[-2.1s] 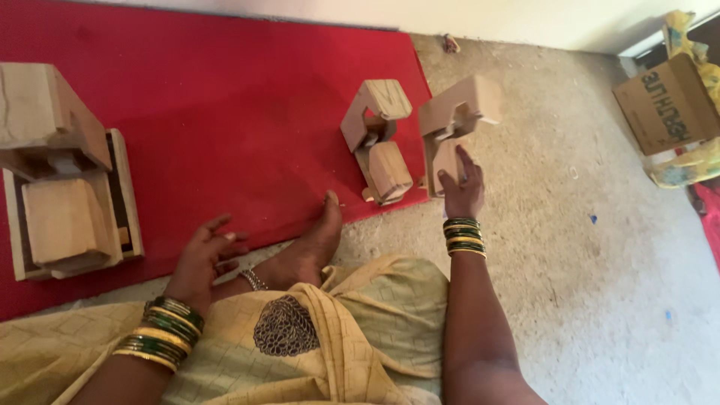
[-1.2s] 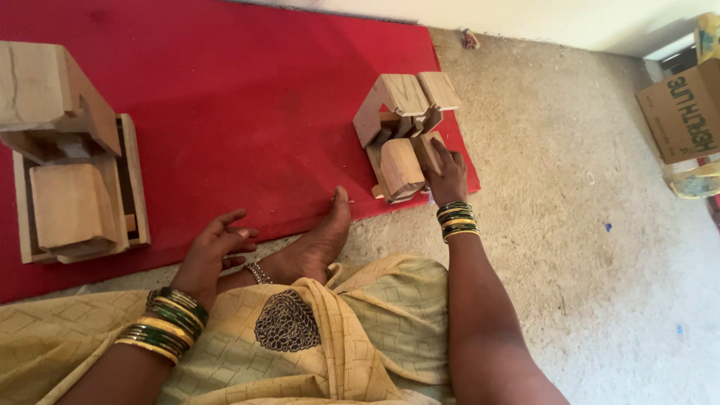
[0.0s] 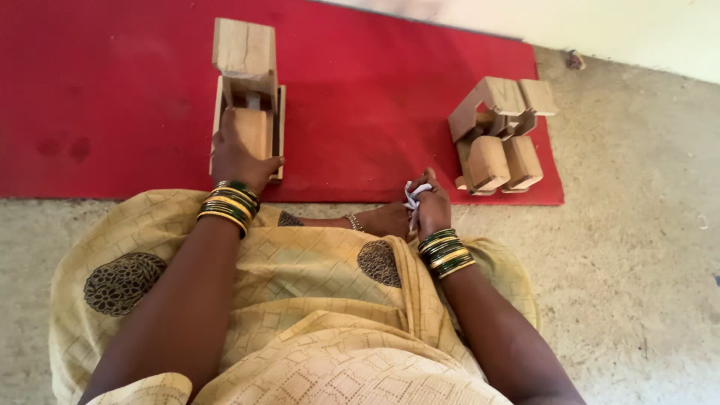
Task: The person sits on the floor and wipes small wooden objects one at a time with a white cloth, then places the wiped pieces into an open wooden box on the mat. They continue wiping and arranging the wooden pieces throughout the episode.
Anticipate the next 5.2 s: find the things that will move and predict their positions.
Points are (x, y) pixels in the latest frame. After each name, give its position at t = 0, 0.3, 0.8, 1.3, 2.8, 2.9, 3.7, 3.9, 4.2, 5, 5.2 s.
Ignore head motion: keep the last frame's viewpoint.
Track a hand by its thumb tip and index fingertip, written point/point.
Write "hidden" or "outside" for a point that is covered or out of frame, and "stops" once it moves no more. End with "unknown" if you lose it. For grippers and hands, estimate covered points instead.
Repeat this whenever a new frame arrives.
wooden toy tractor body: (246, 99) (247, 95) (334, 113) (352, 121) (359, 118) (361, 118) (361, 129) (364, 131) stops
small white cloth: (414, 199) (391, 202) (377, 210) (374, 199) (339, 134) (335, 140) (377, 187) (362, 205) (362, 205) (364, 203) (380, 206)
left hand: (282, 163)/(227, 108) (268, 145)/(231, 129) (342, 164)/(311, 139) (348, 193)/(309, 146) (337, 180)/(331, 171) (337, 178)/(332, 172) (333, 178)/(332, 172) (311, 169)/(323, 174) (305, 163)/(334, 172) (338, 170)/(349, 177) (347, 177)/(349, 183)
right hand: (416, 193)/(412, 190) (390, 196)/(399, 178) (377, 186)/(369, 193) (378, 192)/(368, 177) (345, 159)/(334, 140) (339, 162)/(329, 146) (377, 190)/(373, 171) (365, 211)/(362, 196) (322, 166)/(330, 159) (380, 201)/(374, 193) (394, 199)/(386, 197)

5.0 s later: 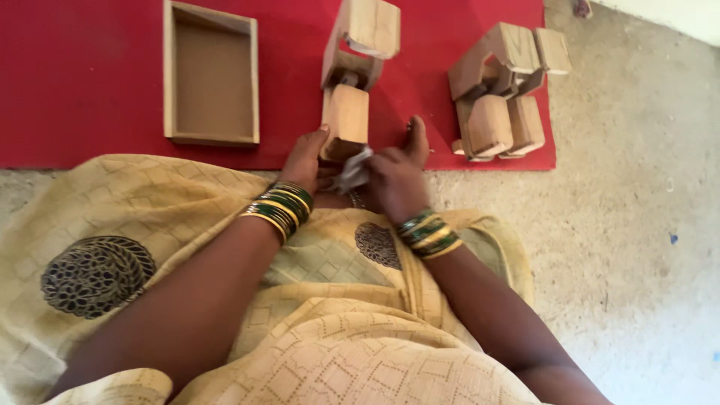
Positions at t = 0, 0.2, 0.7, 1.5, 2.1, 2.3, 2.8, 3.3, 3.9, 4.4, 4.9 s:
small white cloth: (353, 170) (368, 170) (382, 105) (334, 83) (329, 81) (326, 91) (325, 94) (343, 92) (348, 76) (346, 82) (354, 72)
left hand: (322, 128)/(332, 135) (332, 137)/(332, 142) (337, 140)/(330, 142) (345, 146)/(330, 145) (343, 144)/(334, 143) (344, 146)/(333, 144) stops
right hand: (371, 167)/(365, 158) (384, 163)/(375, 159) (385, 113)/(384, 106) (328, 96)/(353, 77) (324, 87)/(328, 77) (323, 97)/(323, 91) (327, 90)/(329, 89) (350, 83)/(355, 104) (341, 90)/(349, 71) (366, 88)/(357, 92) (347, 94)/(346, 74)

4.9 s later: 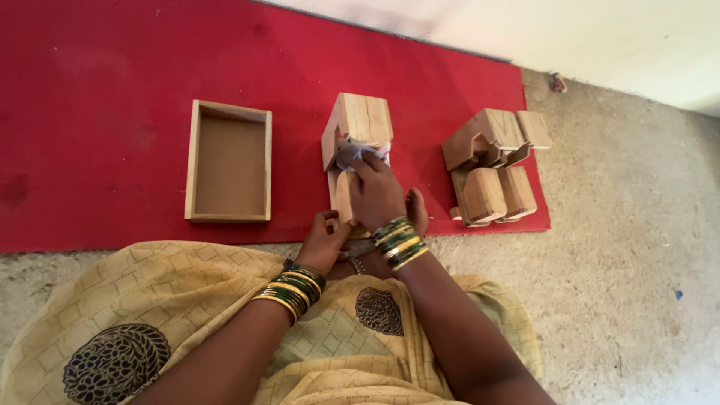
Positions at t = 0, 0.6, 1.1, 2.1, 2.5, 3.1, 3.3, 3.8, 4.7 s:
small white cloth: (358, 154) (359, 165) (371, 159) (369, 170) (369, 154) (356, 164) (370, 158) (335, 182) (376, 186)
right hand: (352, 174)/(350, 156) (369, 161)/(365, 160) (372, 160)/(379, 145) (376, 174)/(383, 162) (337, 172)/(341, 164) (361, 173)/(360, 165) (353, 173)/(354, 165) (346, 168)/(347, 167) (382, 184)/(388, 172)

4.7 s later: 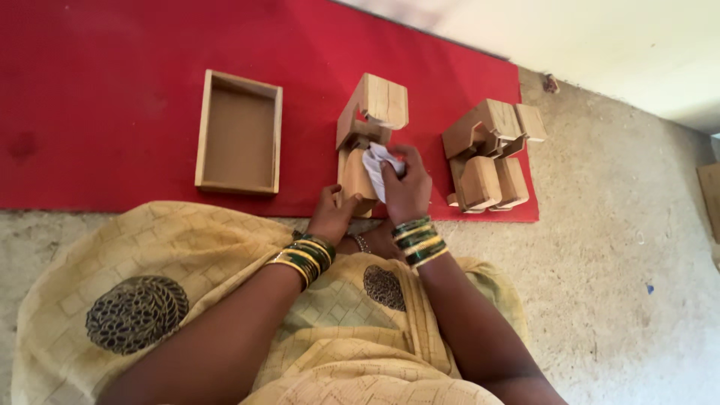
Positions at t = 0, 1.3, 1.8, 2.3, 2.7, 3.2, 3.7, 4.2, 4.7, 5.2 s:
wooden toy tractor body: (366, 143) (361, 144) (355, 145) (360, 143) (364, 147) (371, 164) (353, 142) (355, 145) (337, 139) (391, 192)
small white cloth: (380, 168) (384, 137) (364, 69) (329, 83) (372, 76) (481, 96) (395, 164) (388, 171) (373, 227) (457, 168)
left hand: (358, 196)/(338, 188) (363, 197)/(344, 187) (368, 196)/(340, 187) (367, 200)/(338, 195) (372, 196)/(334, 178) (368, 191)/(372, 190) (343, 176)/(364, 183) (348, 182)/(364, 185) (346, 180)/(347, 171) (368, 225)/(355, 169)
right hand: (387, 166)/(392, 155) (400, 150)/(390, 137) (341, 98)/(348, 55) (336, 135)/(343, 125) (377, 75)/(379, 77) (492, 94)/(481, 91) (393, 194)/(399, 159) (397, 197)/(389, 175) (394, 238)/(388, 233) (467, 185)/(475, 168)

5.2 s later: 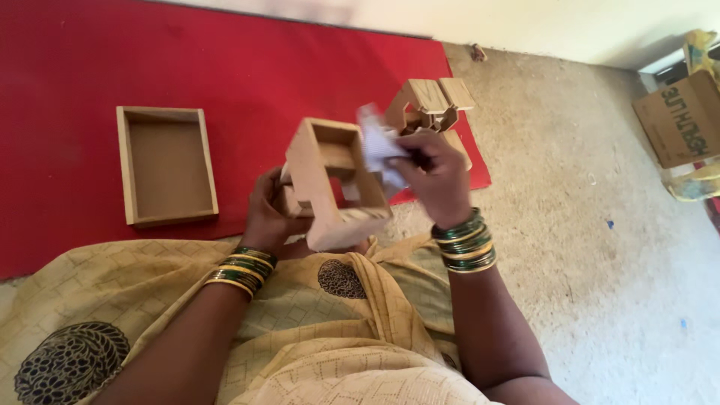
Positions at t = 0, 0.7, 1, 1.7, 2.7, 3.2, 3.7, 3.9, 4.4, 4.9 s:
wooden toy tractor body: (331, 186) (321, 184) (315, 170) (313, 140) (385, 127) stops
shallow open wooden box: (168, 165) (168, 165) (168, 165) (168, 165) (168, 165) (168, 156) (261, 165) (296, 212) (316, 206) (306, 193)
small white cloth: (380, 149) (365, 191) (396, 200) hidden hidden (391, 169) (351, 198) (363, 185) (332, 166) (304, 202)
left hand: (317, 222)/(292, 172) (310, 223)/(279, 174) (317, 213)/(287, 172) (303, 196)/(297, 175) (273, 183)/(265, 169) (170, 186)/(109, 170) (257, 221)/(228, 186) (291, 253)/(254, 232) (296, 262)/(291, 202) (289, 251)/(273, 194)
right hand: (393, 163)/(398, 145) (376, 194)/(371, 196) (413, 167)/(401, 172) (312, 203)/(323, 155) (381, 167)/(389, 136) (393, 171)/(391, 157) (356, 196)/(353, 186) (365, 184)/(369, 173) (328, 169)/(328, 152) (322, 223)/(313, 209)

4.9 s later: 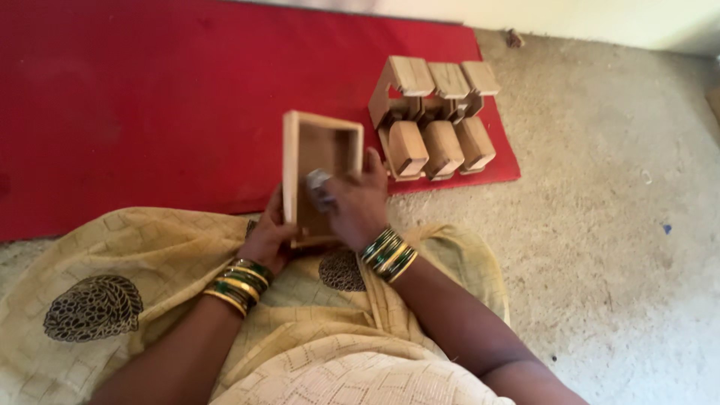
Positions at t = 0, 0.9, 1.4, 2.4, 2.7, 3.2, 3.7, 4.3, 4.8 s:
shallow open wooden box: (322, 178) (324, 177) (299, 161) (313, 175) (326, 186) (303, 169) (300, 172) (307, 176) (301, 163)
small white cloth: (318, 186) (338, 179) (319, 209) (384, 152) (288, 169) (378, 164) (294, 160) (369, 122) (308, 177)
left hand: (301, 232)/(291, 178) (308, 234)/(295, 175) (287, 194)/(278, 171) (286, 194)/(268, 181) (291, 206)/(283, 189) (244, 164)/(253, 162) (232, 161)/(259, 155) (237, 165)/(263, 157) (240, 158)/(303, 172)
right hand: (335, 207)/(327, 193) (349, 190)/(335, 174) (315, 219)/(313, 205) (401, 148)/(396, 137) (300, 207)/(281, 191) (379, 166)/(375, 152) (313, 194)/(282, 178) (376, 138)/(374, 116) (304, 204)/(309, 181)

